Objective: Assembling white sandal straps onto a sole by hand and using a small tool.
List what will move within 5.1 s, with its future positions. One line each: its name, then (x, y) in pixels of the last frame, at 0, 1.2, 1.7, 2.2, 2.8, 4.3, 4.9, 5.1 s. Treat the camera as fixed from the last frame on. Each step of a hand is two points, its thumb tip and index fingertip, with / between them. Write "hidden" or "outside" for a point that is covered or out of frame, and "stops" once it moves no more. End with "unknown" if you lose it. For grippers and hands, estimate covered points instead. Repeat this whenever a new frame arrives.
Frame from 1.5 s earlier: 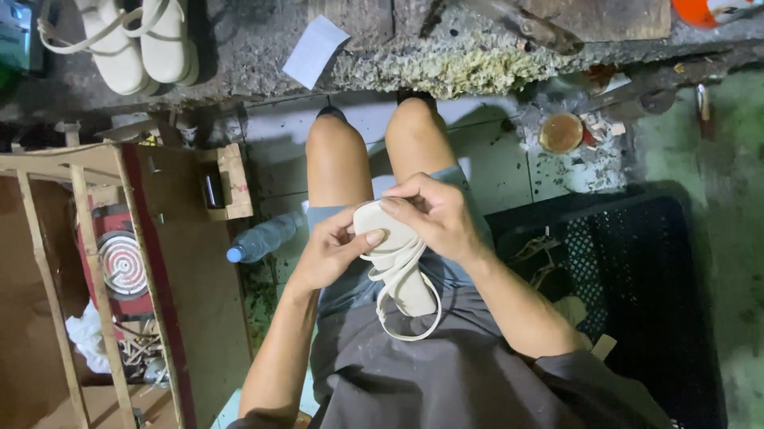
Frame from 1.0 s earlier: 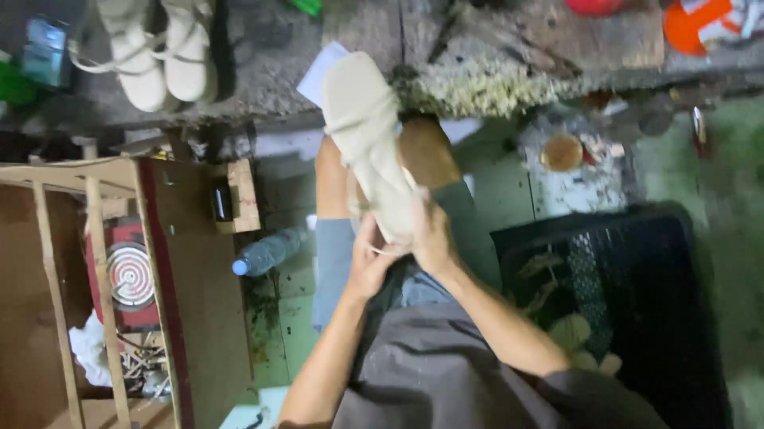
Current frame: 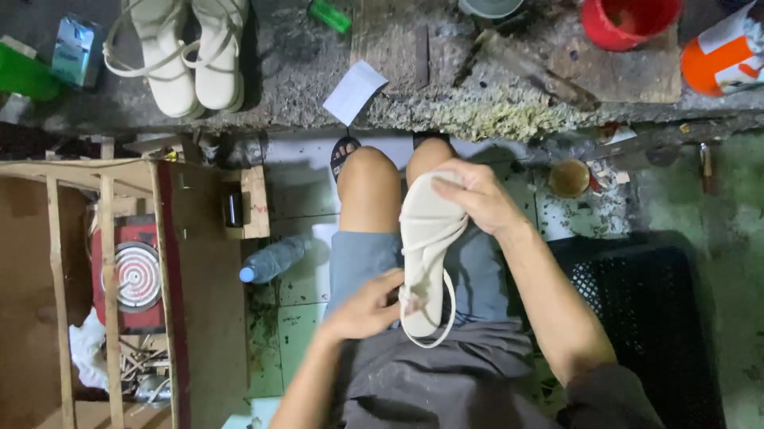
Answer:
cream strappy heeled sandal: (430, 250) (413, 257) stops
small white sticker sheet: (355, 92) (404, 175) (402, 224) (398, 232) (400, 233) (410, 219) (410, 196) (407, 197)
left hand: (410, 290)/(414, 287) (392, 212)/(390, 198) (409, 220)/(405, 206) (402, 222)/(402, 220) (406, 221)/(406, 213) (410, 215)/(412, 203) (403, 204)/(405, 206) (405, 206)/(407, 209)
right hand: (431, 179)/(428, 168) (416, 180)/(434, 149) (416, 201)/(417, 189) (408, 212)/(408, 213) (414, 208)/(410, 213) (427, 199)/(426, 162) (423, 199)/(414, 195) (423, 198)/(415, 197)

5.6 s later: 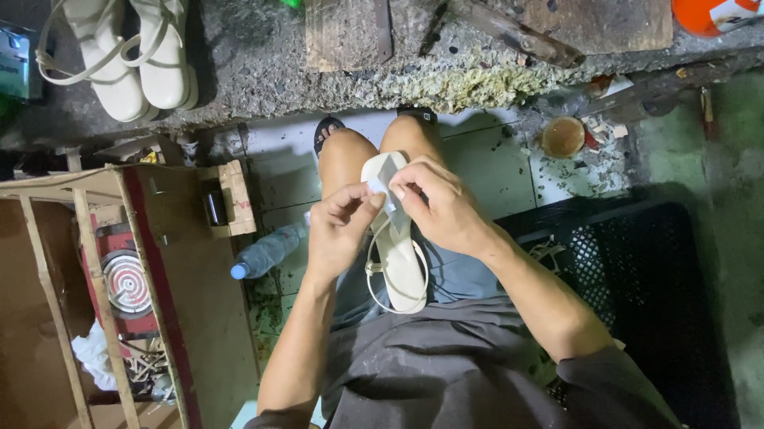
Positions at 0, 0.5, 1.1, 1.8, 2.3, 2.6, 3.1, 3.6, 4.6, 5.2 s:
cream strappy heeled sandal: (398, 244) (398, 244) (398, 244) (398, 244) (400, 247) (391, 240) (393, 224) (396, 224) (401, 217) (356, 178)
small white sticker sheet: (383, 185) (387, 183) (349, 64) (356, 57) stops
left hand: (381, 199)/(383, 200) (388, 194)/(390, 194) (326, 88)/(322, 75) (383, 183)/(392, 168) (410, 161)/(387, 139) (401, 175)/(391, 158) (379, 241)/(371, 225) (400, 255)/(393, 226) (390, 225)/(400, 225) (327, 187)/(358, 153)
right hand: (396, 188)/(391, 186) (401, 185)/(396, 183) (426, 159)/(419, 160) (414, 177)/(417, 146) (425, 175)/(439, 145) (453, 205)/(460, 178) (413, 250)/(418, 235) (412, 251)/(414, 233) (409, 241)/(426, 239) (411, 270)/(428, 236)

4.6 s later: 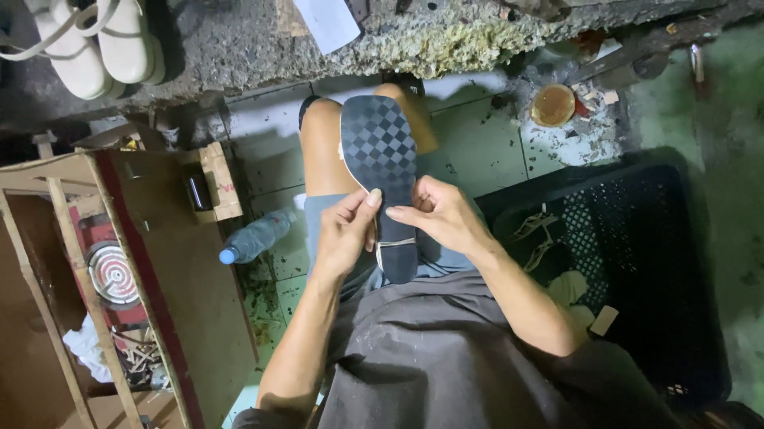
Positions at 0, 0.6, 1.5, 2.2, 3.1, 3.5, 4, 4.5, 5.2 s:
cream strappy heeled sandal: (384, 188) (334, 145) (395, 219) (518, 228) (585, 363) (600, 350) (557, 327) stops
left hand: (374, 196)/(384, 196) (302, 154)/(335, 120) (370, 208)/(414, 217) (509, 201)/(505, 216) (549, 233)/(549, 231) (545, 237)/(546, 233) (546, 237)/(546, 234) (468, 202)/(473, 197) (392, 199)/(400, 193)
right hand: (393, 211)/(411, 209) (395, 239)/(411, 204) (431, 153)/(438, 131) (630, 183)/(621, 181) (592, 378)/(578, 380) (599, 378)/(622, 381) (527, 354)/(531, 352) (536, 290)/(522, 298) outside

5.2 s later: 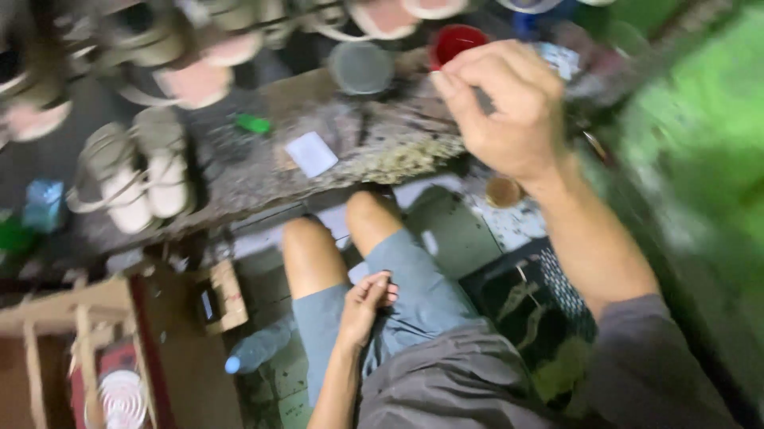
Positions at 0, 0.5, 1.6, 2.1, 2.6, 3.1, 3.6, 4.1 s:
cream strappy sandal upper: hidden hidden hidden hidden hidden (333, 165) (176, 333) outside
black checkered sole with heel: hidden hidden hidden hidden hidden (269, 176) (139, 289) (9, 414)
left hand: (384, 281)/(390, 276) (364, 306)/(374, 293) (191, 186)/(150, 193) (184, 183)/(139, 188) (194, 200)/(127, 189) (358, 252)/(333, 205) (235, 309)/(216, 305) (44, 417)/outside
right hand: (442, 71)/(449, 83) (377, 47)/(387, 44) (629, 4)/(619, 19) unknown

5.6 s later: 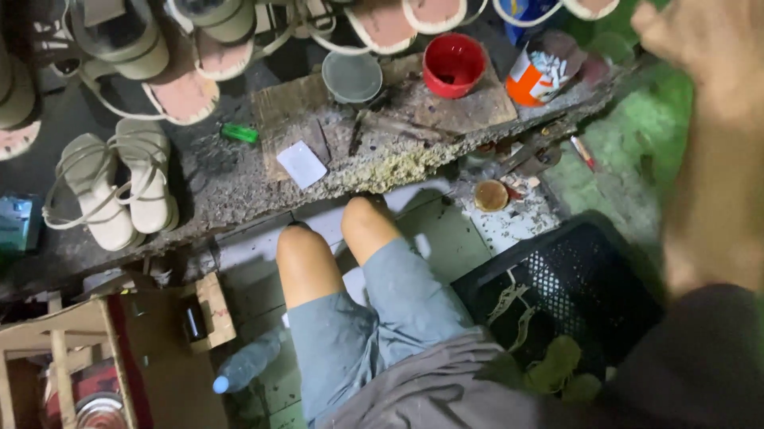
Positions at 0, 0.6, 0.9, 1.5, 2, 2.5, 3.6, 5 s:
black checkered sole with heel: hidden hidden (579, 110) outside outside stops
cream strappy sandal upper: hidden (738, 27) (616, 215) (311, 318) (262, 308) (159, 328) (22, 401) (22, 401)
cream strappy heeled sandal: (95, 193) (95, 193) (95, 193) (95, 193) (95, 193) (95, 193) (95, 193) (116, 263)
right hand: (642, 7)/(683, 17) outside (599, 234)/(632, 236) (399, 270)/(393, 262) (358, 255)/(350, 246) (267, 350)/(263, 326) (375, 239)/(371, 234) (346, 238)/(342, 234)

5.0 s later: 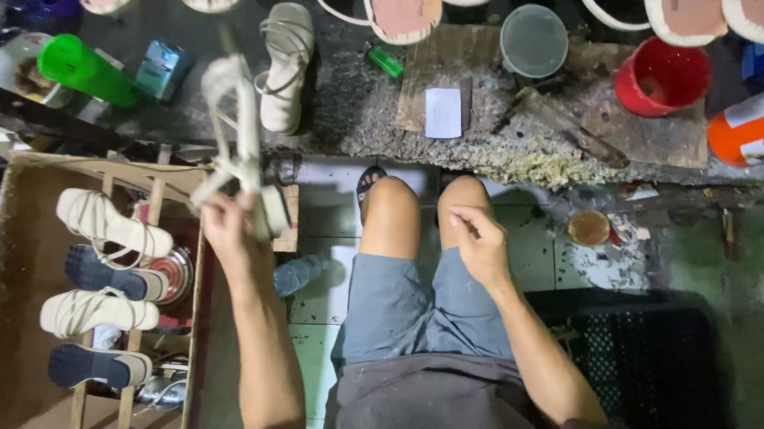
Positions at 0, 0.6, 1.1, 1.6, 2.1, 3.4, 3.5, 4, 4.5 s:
cream strappy heeled sandal: (245, 149) (444, 229) (439, 251) (439, 245) (425, 253) (427, 254) (425, 250) (420, 245) (350, 221)
left hand: (254, 182)/(234, 191) (393, 273)/(369, 259) (415, 253)/(410, 239) (416, 253)/(410, 236) (417, 261)/(415, 240) (390, 235)/(389, 231) (383, 227)/(391, 233) (354, 207)/(376, 235) (405, 211)/(424, 223)
right hand: (452, 217)/(450, 210) (532, 200)/(520, 160) (469, 250)/(465, 233) (473, 239)/(474, 220) (439, 258)/(441, 236) (455, 229)/(461, 232) (455, 230)/(461, 234) (485, 215)/(458, 212) (425, 239)/(424, 231)

